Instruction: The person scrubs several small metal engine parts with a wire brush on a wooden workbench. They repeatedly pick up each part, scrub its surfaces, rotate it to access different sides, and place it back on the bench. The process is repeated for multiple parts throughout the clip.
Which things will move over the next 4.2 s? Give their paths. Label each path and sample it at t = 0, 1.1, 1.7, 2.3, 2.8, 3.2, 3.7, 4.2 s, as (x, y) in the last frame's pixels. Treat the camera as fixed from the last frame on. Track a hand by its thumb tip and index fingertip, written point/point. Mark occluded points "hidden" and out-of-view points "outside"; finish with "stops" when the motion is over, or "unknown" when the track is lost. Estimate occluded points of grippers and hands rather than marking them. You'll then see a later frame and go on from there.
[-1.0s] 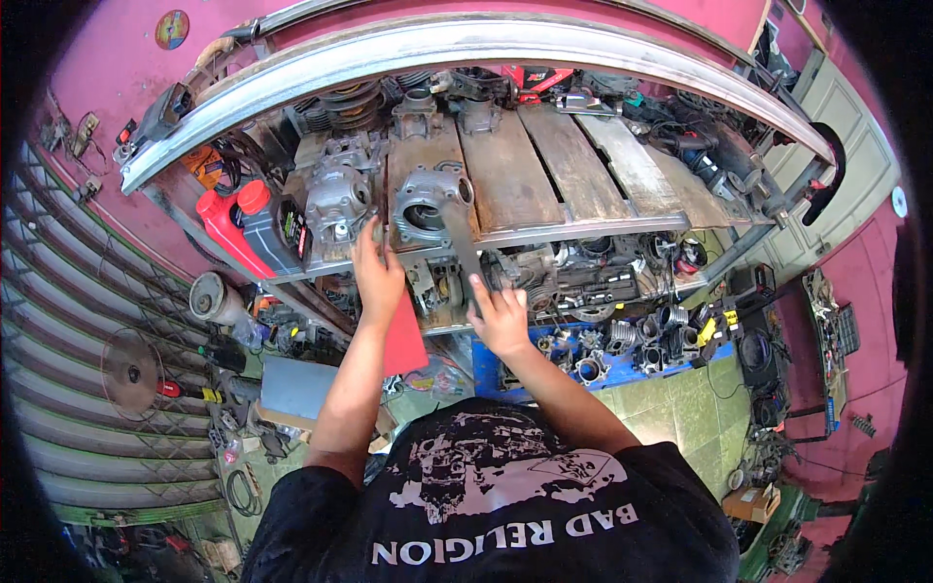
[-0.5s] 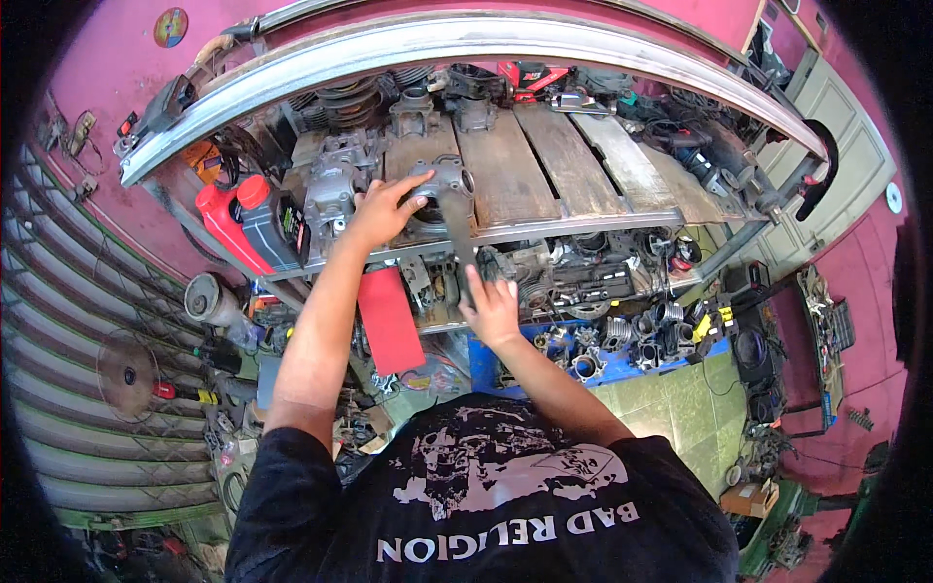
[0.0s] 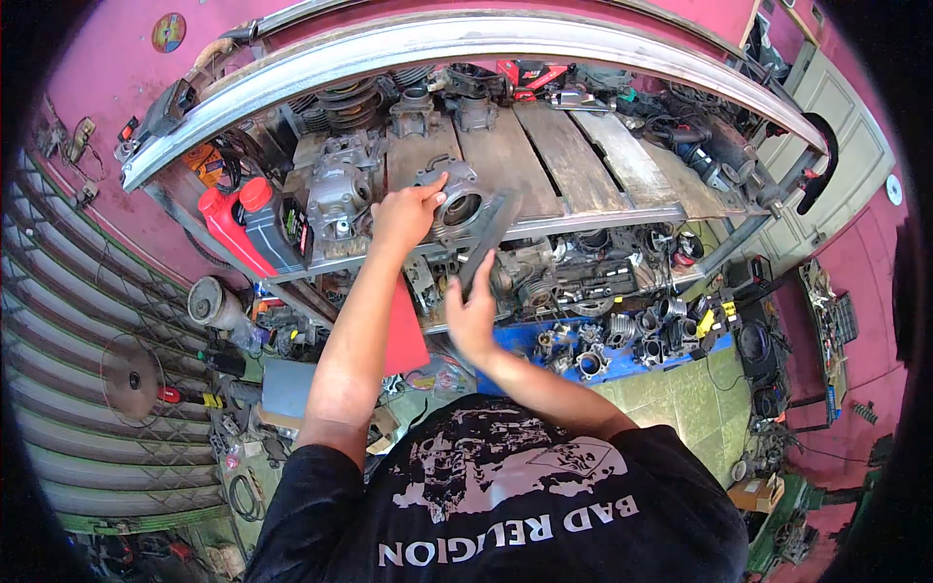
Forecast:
silver metal cylinder head: (453, 200) (440, 192) (440, 197) (437, 196) (422, 215) (433, 212) (416, 204) (402, 199)
wire brush: (488, 238) (484, 239) (497, 254) (511, 179) (506, 164) (506, 164) (506, 164) (523, 173)
left hand: (445, 196)/(447, 180) (451, 207)/(448, 181) (453, 209)/(442, 180) (445, 246)/(429, 217) (415, 264)/(392, 229) (413, 249)/(401, 232) (386, 209)/(387, 217) (375, 209)/(379, 219)
right hand: (454, 280)/(500, 247) (459, 296)/(492, 250) (488, 314)/(507, 264) (526, 218)/(513, 201) (460, 241)/(449, 179) (456, 226)/(454, 174) (493, 202)/(509, 171) (535, 216)/(546, 186)

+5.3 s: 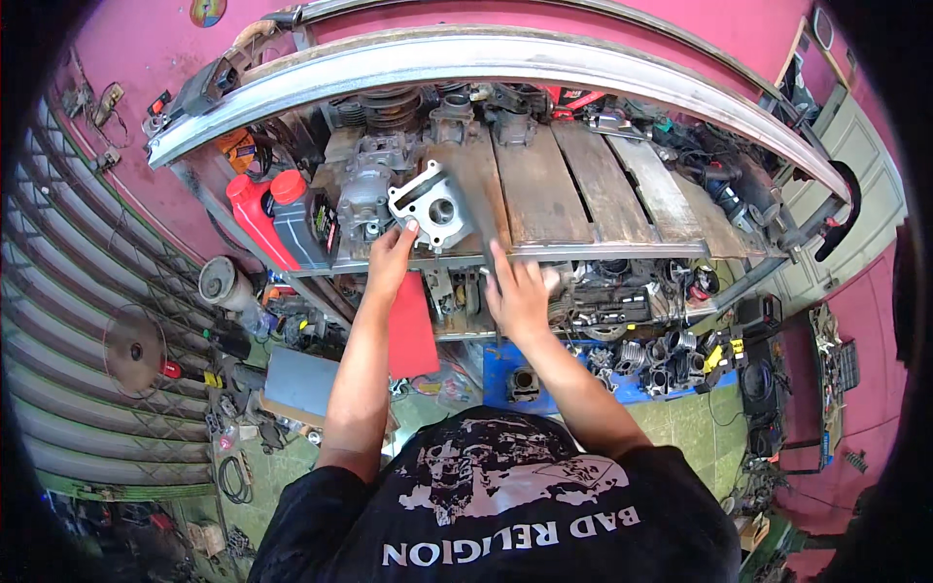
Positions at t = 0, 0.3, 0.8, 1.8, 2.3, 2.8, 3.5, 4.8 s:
silver metal cylinder head: (432, 208) (435, 205) (435, 204) (430, 221) (459, 220) (465, 209) (458, 218) (458, 155)
wire brush: (480, 213) (425, 210) (430, 246) (545, 199) (547, 190) stops
left hand: (411, 221)/(420, 231) (402, 223)/(413, 224) (403, 224)/(414, 224) (404, 240)/(414, 234) (430, 254)/(427, 226) (421, 228)/(427, 204) (411, 232)/(423, 207) (433, 183)/(428, 151)
right hand: (489, 280)/(494, 241) (470, 274)/(462, 238) (472, 308)/(467, 275) (552, 238)/(547, 226) (490, 243)/(487, 200) (490, 240)/(495, 181) (492, 246)/(496, 198) (472, 186)/(491, 144)

